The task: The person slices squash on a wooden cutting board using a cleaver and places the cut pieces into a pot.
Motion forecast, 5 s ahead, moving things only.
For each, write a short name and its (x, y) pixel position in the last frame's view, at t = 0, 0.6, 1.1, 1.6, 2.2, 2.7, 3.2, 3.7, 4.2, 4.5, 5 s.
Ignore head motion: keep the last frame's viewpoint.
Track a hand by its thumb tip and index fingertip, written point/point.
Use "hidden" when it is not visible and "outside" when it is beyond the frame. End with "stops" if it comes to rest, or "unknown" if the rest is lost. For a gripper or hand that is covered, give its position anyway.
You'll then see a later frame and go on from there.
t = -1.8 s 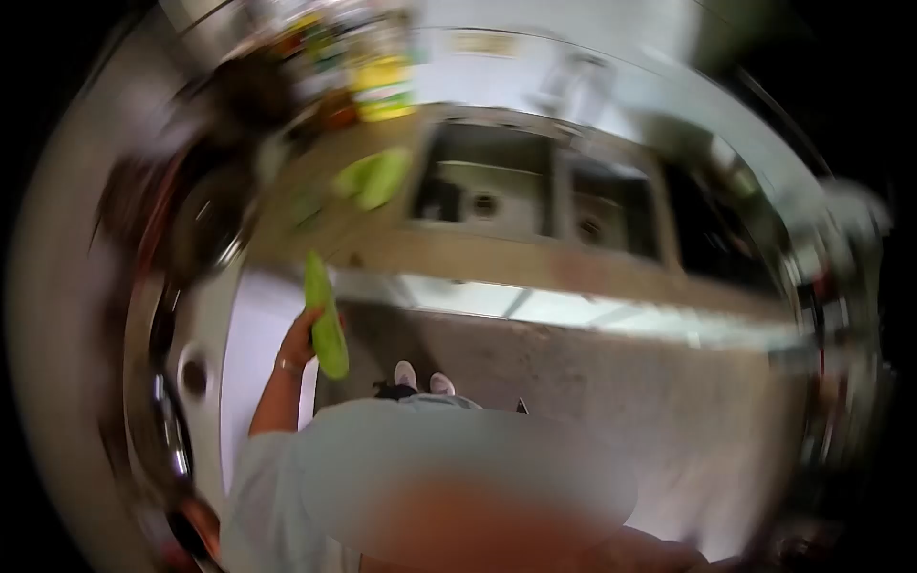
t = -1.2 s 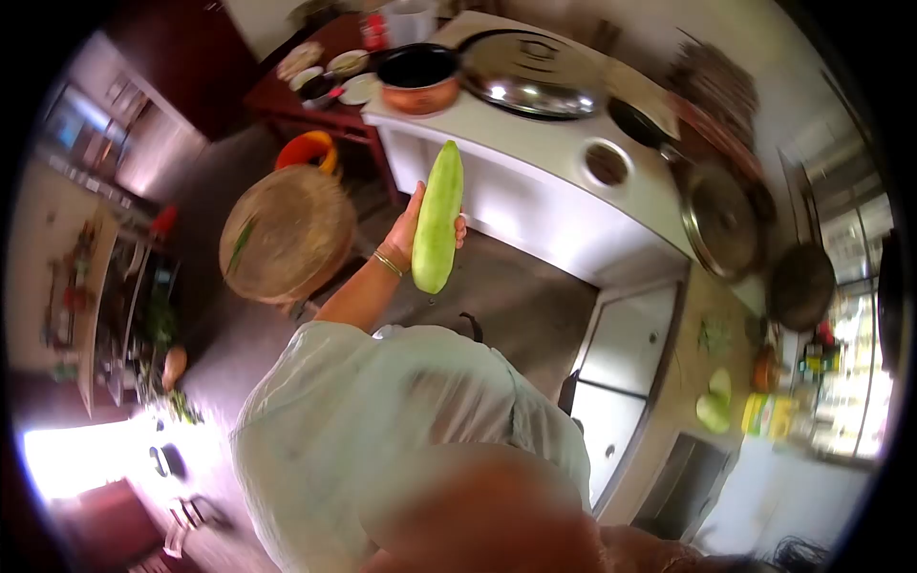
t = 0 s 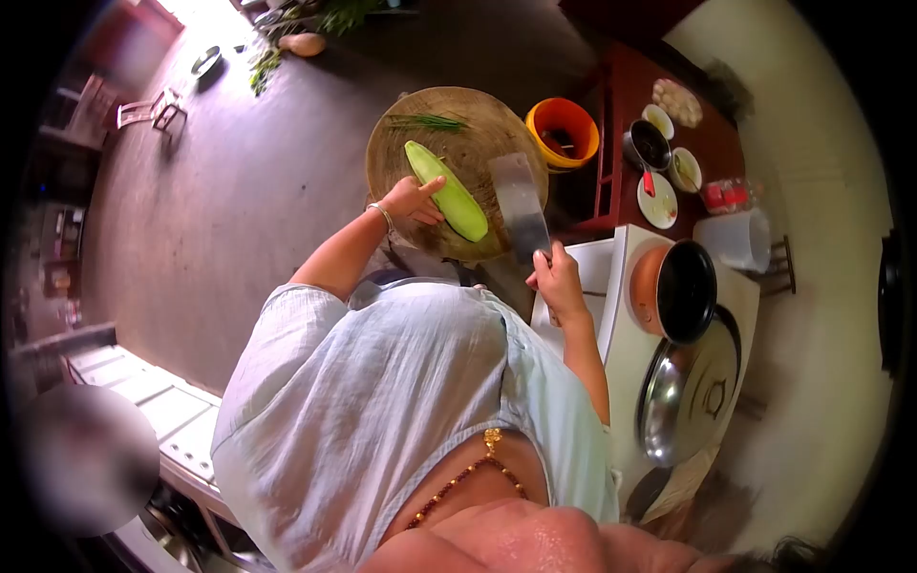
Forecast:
peeled pale green squash: (447, 192) (439, 178) (436, 175) (440, 176) (443, 178) (453, 179) (438, 182) (441, 200) (440, 200) (437, 195) (435, 193)
cleaver with wooden handle: (520, 209) (449, 158) (437, 150) (433, 149) (465, 188) (513, 253) (546, 233) (468, 166) (465, 162) (464, 149) (459, 150)
left hand: (443, 179)/(436, 197) (437, 164)/(429, 190) (435, 163)/(430, 187) (438, 165)/(437, 187) (440, 164)/(433, 183) (437, 192)/(469, 153) (459, 178)/(436, 158) (450, 182)/(418, 181) (447, 158)/(423, 162) (455, 154)/(428, 149) (456, 157)/(427, 149)
right hand: (538, 254)/(541, 258) (479, 188)/(483, 177) (464, 173)/(473, 169) (456, 168)/(465, 166) (486, 226)/(496, 220) (543, 289)/(548, 287) (554, 273)/(556, 282) (488, 200)/(496, 195) (487, 195)/(492, 187) (486, 189)/(492, 182) (481, 189)/(486, 180)

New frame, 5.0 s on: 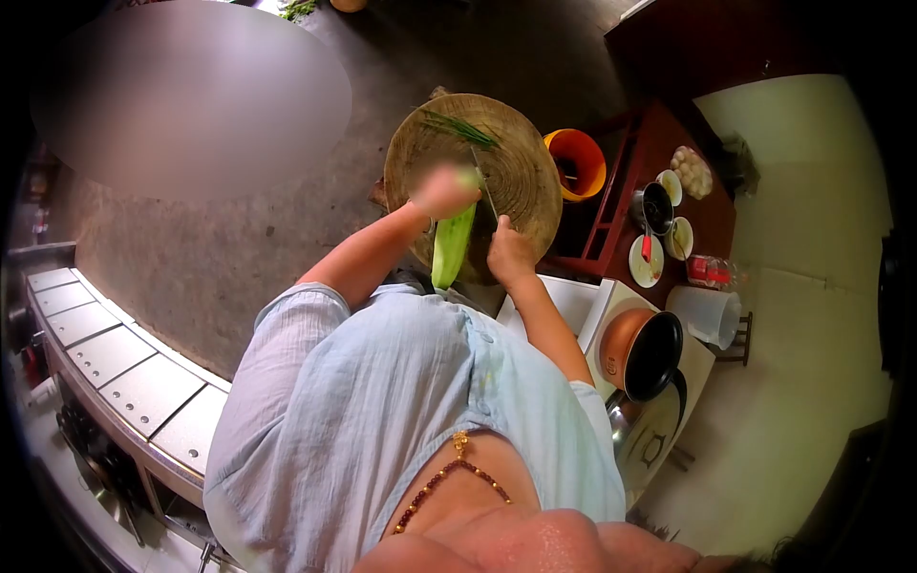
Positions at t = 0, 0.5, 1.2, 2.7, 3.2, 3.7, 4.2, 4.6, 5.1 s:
cleaver with wooden handle: (486, 189) (491, 189) (475, 190) (469, 195) (468, 198) (476, 195) (468, 205) (467, 199) (452, 199)
left hand: (487, 203)/(456, 180) (485, 201)/(456, 179) (469, 203)/(447, 198) (469, 212)/(438, 195) (467, 220)/(441, 208) (467, 216)/(442, 210) (467, 217)/(444, 214) (462, 225)/(439, 220) (460, 226)/(435, 217)
right hand: (496, 234)/(502, 225) (498, 229)/(505, 220) (487, 230)/(493, 222) (483, 236)/(488, 229) (481, 238)/(487, 229) (493, 242)/(500, 232) (479, 241)/(485, 234) (484, 245)/(492, 236) (474, 243)/(479, 237)

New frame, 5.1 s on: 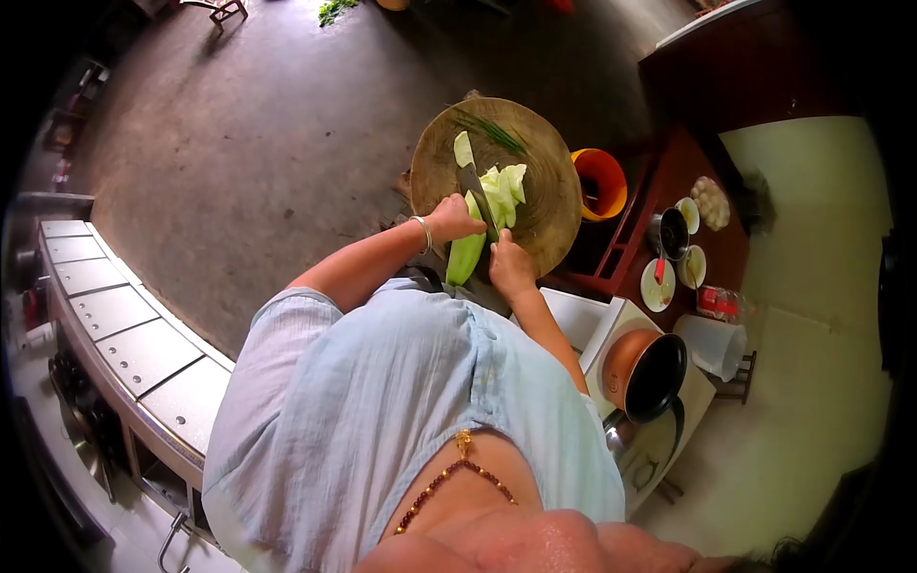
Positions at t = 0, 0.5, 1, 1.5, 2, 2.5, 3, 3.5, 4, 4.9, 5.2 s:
peeled pale green squash: (467, 244) (466, 245) (467, 247) (466, 250) (465, 254) (465, 259) (467, 256) (455, 222) stops
cleaver with wooden handle: (477, 198) (481, 208) (478, 212) (483, 213) (481, 219) (478, 227) (487, 210) (465, 193) (469, 196) (464, 205) (465, 198)
left hand: (482, 225)/(458, 213) (484, 231)/(460, 224) (478, 239)/(455, 229) (480, 237)/(455, 228) (474, 248)/(451, 238) (475, 246)/(449, 235) (475, 246)/(452, 241) (460, 209)/(442, 209) (465, 215)/(441, 214) (459, 229)/(439, 222) (462, 225)/(440, 224)
right hand: (493, 243)/(499, 238) (495, 250)/(502, 244) (495, 254)/(500, 250) (502, 258)/(507, 253) (500, 265)/(505, 260) (494, 271)/(500, 267) (507, 254)/(512, 243) (480, 232)/(486, 225) (487, 243)/(492, 234) (477, 246)/(484, 240) (484, 248)/(491, 240)

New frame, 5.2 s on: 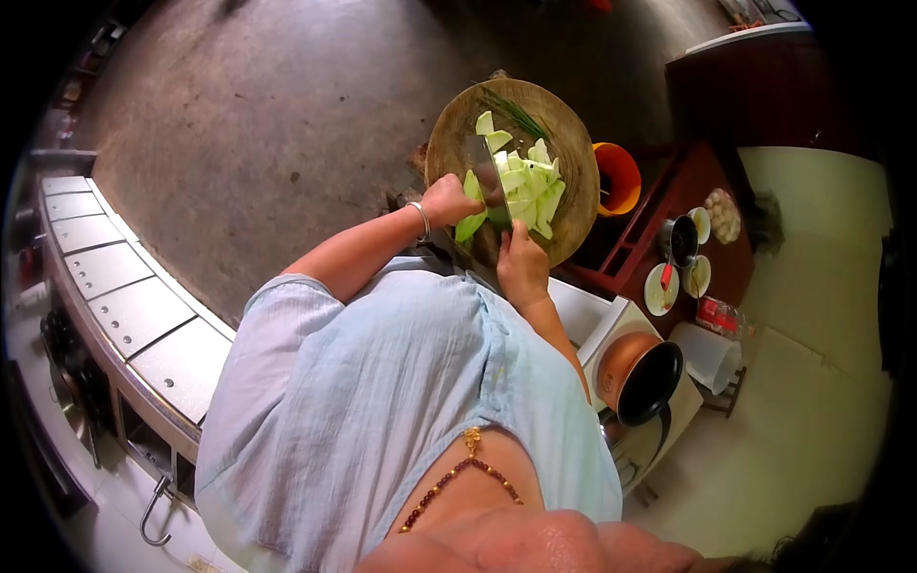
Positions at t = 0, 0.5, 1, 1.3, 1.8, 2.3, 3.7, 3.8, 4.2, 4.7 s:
cleaver with wooden handle: (489, 182) (482, 194) (482, 197) (475, 206) (472, 206) (475, 213) (479, 207) (480, 207) (493, 204) (495, 212)
left hand: (481, 208)/(457, 205) (480, 210)/(453, 206) (470, 224)/(448, 213) (472, 220)/(449, 209) (468, 230)/(448, 219) (468, 224)/(447, 229) (461, 234)/(466, 227) (460, 235)/(465, 230) (469, 229)/(476, 222) (462, 224)/(467, 220)
right hand: (502, 236)/(510, 229) (497, 236)/(503, 232) (494, 241)/(500, 236) (492, 251)/(497, 243) (493, 246)/(499, 245) (495, 255)/(501, 250) (496, 249)/(504, 247) (498, 253)/(506, 248) (511, 247)/(518, 245) (509, 254)/(515, 251)

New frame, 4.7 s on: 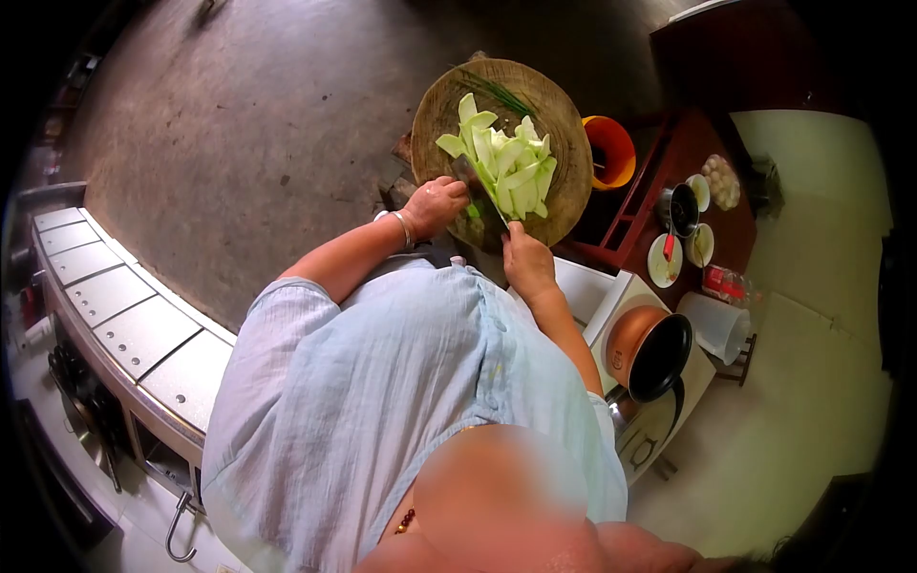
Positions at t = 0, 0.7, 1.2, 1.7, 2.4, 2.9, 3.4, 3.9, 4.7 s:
cleaver with wooden handle: (487, 195) (519, 178) (530, 203) (580, 217) (536, 196) (537, 197) (558, 211) (648, 294) (692, 385)
large pile of squash slices: (513, 166) (513, 166) (513, 166) (513, 166) (533, 170) (535, 172) (558, 183) (667, 276) (654, 361)
left hand: (455, 211)/(460, 206) (478, 177)/(475, 176) (472, 119)/(505, 146) (478, 192)/(463, 179) (517, 201)/(503, 133) (518, 197)/(515, 130) (537, 203)/(543, 130) (640, 279)/(679, 224) (667, 353)/(677, 338)
right hand: (506, 236)/(512, 234) (527, 217)/(528, 214) (540, 233)/(533, 231) (582, 238)/(578, 238) (538, 214)/(534, 213) (534, 214)/(530, 213) (551, 224)/(548, 224) (639, 302)/(634, 300) (667, 407)/(667, 410)

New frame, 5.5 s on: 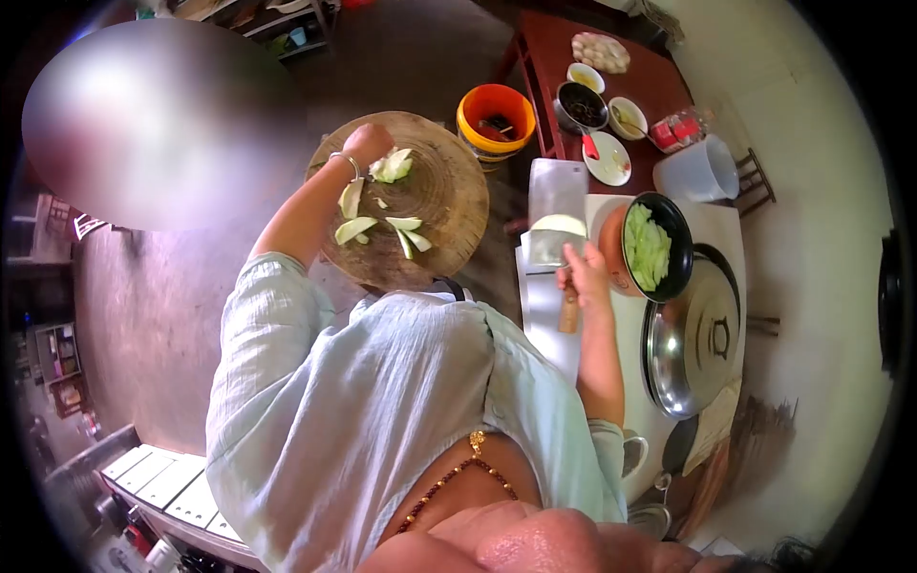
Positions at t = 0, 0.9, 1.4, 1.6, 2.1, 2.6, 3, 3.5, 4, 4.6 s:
cleaver with wooden handle: (557, 216) (455, 238) (455, 246) (452, 249) (375, 224) (357, 214) (466, 214) (676, 265) (695, 310) (618, 326)
small handful of squash slices: (380, 205) (380, 207) (378, 217) (369, 218) (363, 213) (350, 200) (466, 201) (681, 262) (672, 255) (652, 250)
left hand: (386, 144)/(382, 144) (393, 199)/(386, 189) (378, 199)/(386, 195) (355, 215)/(359, 201) (373, 237)/(352, 183) (360, 212)/(337, 180) (475, 221)/(460, 171) (677, 280)/(688, 233) (672, 232)/(672, 215) (354, 227)/(354, 223)
right hand: (567, 244)/(566, 244) (469, 264)/(468, 266) (462, 272)/(463, 276) (453, 275)/(456, 280) (380, 248)/(381, 249) (362, 243)/(359, 240) (462, 250)/(461, 249) (652, 288)/(652, 285) (683, 346)/(683, 335) (608, 366)/(610, 354)

